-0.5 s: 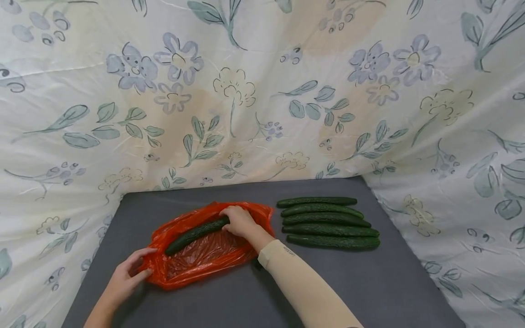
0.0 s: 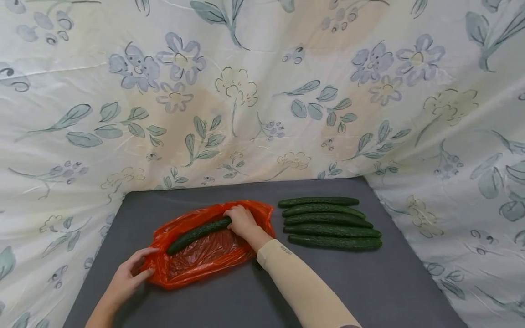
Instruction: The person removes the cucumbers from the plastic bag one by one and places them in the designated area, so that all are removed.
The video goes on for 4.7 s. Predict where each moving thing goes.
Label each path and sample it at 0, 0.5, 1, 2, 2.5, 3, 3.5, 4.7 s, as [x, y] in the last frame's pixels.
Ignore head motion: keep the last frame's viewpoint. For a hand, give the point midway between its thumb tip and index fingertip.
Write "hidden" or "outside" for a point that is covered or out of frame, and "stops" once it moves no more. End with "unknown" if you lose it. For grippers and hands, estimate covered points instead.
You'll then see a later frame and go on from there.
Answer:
long dark green cucumber: [206, 229] [204, 230] [203, 233] [205, 225] [224, 220] [246, 218] [267, 223] [320, 242]
right hand: [226, 222] [222, 224] [223, 228] [232, 219] [250, 216] [271, 215] [290, 222] [342, 244]

